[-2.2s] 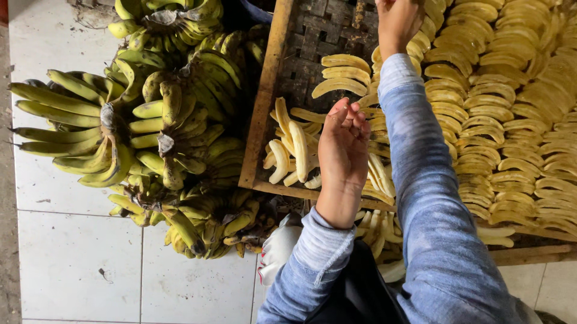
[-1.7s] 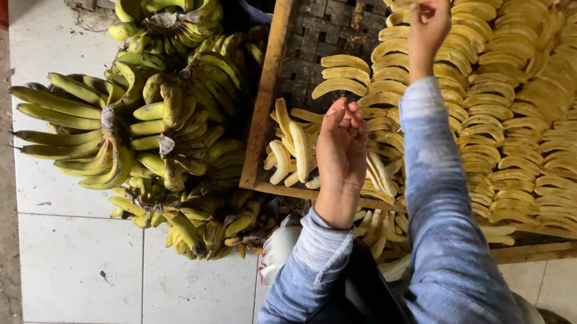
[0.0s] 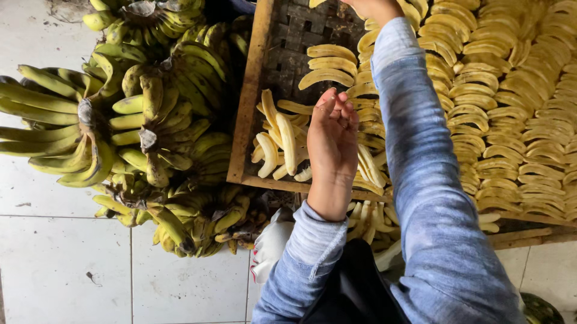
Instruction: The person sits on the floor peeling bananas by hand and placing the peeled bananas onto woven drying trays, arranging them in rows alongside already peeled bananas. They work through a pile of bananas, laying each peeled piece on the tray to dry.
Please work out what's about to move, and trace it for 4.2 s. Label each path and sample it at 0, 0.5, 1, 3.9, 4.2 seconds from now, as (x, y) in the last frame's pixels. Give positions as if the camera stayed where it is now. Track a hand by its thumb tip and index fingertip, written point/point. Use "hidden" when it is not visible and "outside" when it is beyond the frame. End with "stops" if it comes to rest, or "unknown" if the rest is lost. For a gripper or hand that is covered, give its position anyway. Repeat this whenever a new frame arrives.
left hand: (328, 99)/(331, 92) (330, 99)/(335, 90) (328, 102)/(331, 94) (321, 105)/(326, 97) (323, 110)/(327, 102)

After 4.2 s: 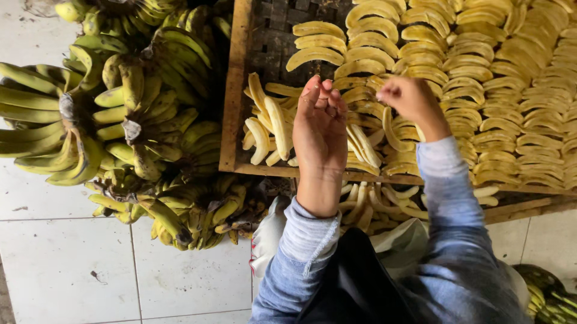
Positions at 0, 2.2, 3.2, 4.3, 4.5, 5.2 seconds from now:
handful of pale peeled bananas: (362, 146) (362, 146) (362, 146) (358, 126) (360, 129) (383, 116)
left hand: (311, 89)/(315, 80) (319, 97)/(322, 89) (239, 124)/(238, 113) (196, 145)/(192, 136) (209, 145)/(206, 137) (240, 138)/(242, 130)

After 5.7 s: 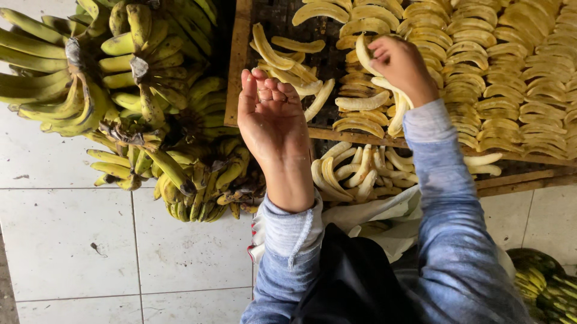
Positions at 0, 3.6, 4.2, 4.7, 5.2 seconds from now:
long yellow banana slice: (267, 50) (267, 50) (262, 18) outside hidden
handful of pale peeled bananas: (383, 81) (365, 34) stops
left hand: (245, 81)/(247, 71) (213, 76)/(212, 68) (201, 81)/(199, 73) (205, 79)/(202, 69) (212, 82)/(207, 71)
right hand: (372, 63)/(374, 48) (303, 16)/(302, 11) (255, 40)/(257, 8) outside (323, 79)/(333, 58)

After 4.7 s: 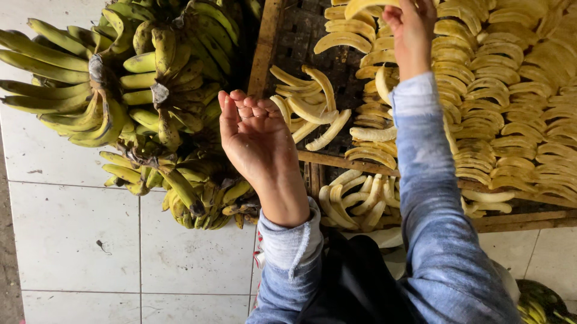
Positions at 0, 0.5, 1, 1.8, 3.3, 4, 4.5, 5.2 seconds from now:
handful of pale peeled bananas: (384, 88) (384, 88) (391, 103) (395, 117) stops
bundle of whole peeled bananas: (316, 120) (316, 120) (316, 120) (308, 125) (313, 136) (324, 131) stops
left hand: (224, 104)/(222, 93) (231, 108)/(227, 95) (217, 118)/(214, 107) (225, 121)/(223, 109) (206, 124)/(203, 112) (222, 118)/(219, 107) (244, 99)/(244, 89) (242, 95)/(240, 84)
right hand: outside (339, 98)/(352, 78) (385, 101)/(397, 89) (325, 122)/(326, 107) (343, 120)/(329, 112) (349, 96)/(363, 86) unknown

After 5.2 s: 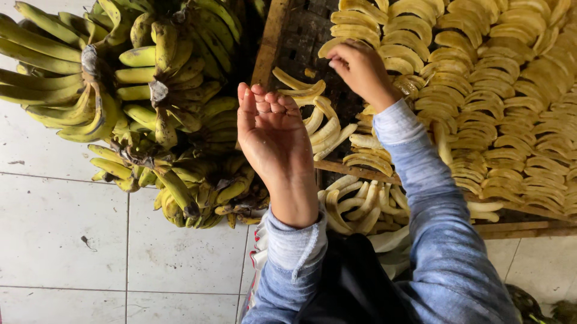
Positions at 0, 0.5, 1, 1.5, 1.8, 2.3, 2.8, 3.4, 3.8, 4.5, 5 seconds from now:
curved yellow banana slice: (292, 80) (292, 80) (292, 80) (292, 80) (292, 80) (285, 74) (338, 85) (338, 72) stops
curved yellow banana slice: (305, 93) (289, 94) (338, 66) (337, 59) (340, 55) stops
curved yellow banana slice: (325, 105) (325, 105) (325, 105) (325, 105) (325, 105) (325, 105) (325, 105) (325, 105) (325, 105) (325, 87) (342, 81)
left hand: (243, 97)/(242, 85) (231, 103)/(230, 91) (240, 102)/(238, 92) (245, 102)/(244, 90) (245, 103)/(244, 92) (240, 106)/(238, 94) (244, 105)/(244, 94) (252, 104)/(254, 91) (251, 106)/(253, 96) stops
right hand: (329, 61)/(330, 56) (295, 103)/(298, 84) (357, 65)/(351, 57) (341, 68)/(353, 58) (343, 62)/(359, 49) (290, 79)/(289, 64) (351, 92)/(355, 81) (346, 80)/(360, 77) (342, 78)/(356, 79) (332, 93)/(336, 81) (348, 90)/(359, 79)

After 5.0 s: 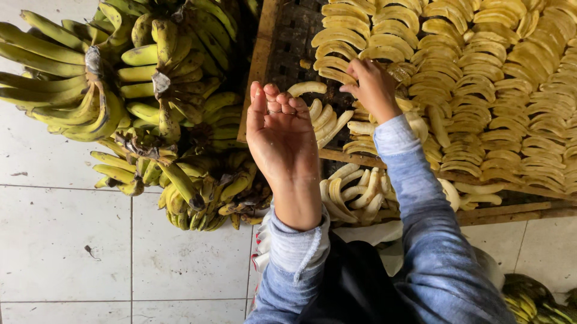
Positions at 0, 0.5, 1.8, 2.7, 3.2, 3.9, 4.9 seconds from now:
pale curved banana slice: (307, 87) (299, 90) (331, 85) stops
bundle of whole peeled bananas: (327, 122) (327, 122) (327, 122) (324, 124) (321, 130) (339, 113) (438, 90)
left hand: (253, 97)/(254, 87) (249, 97)/(250, 87) (245, 106)/(244, 95) (246, 103)/(246, 91) (248, 104)/(248, 92) (252, 108)/(251, 98) (246, 105)/(246, 94)
right hand: (342, 85)/(352, 74) (305, 95)/(301, 80) (327, 99)/(337, 87) (327, 120)/(325, 110) (340, 143)/(325, 110) (350, 128)/(341, 102) (316, 99)/(322, 91)

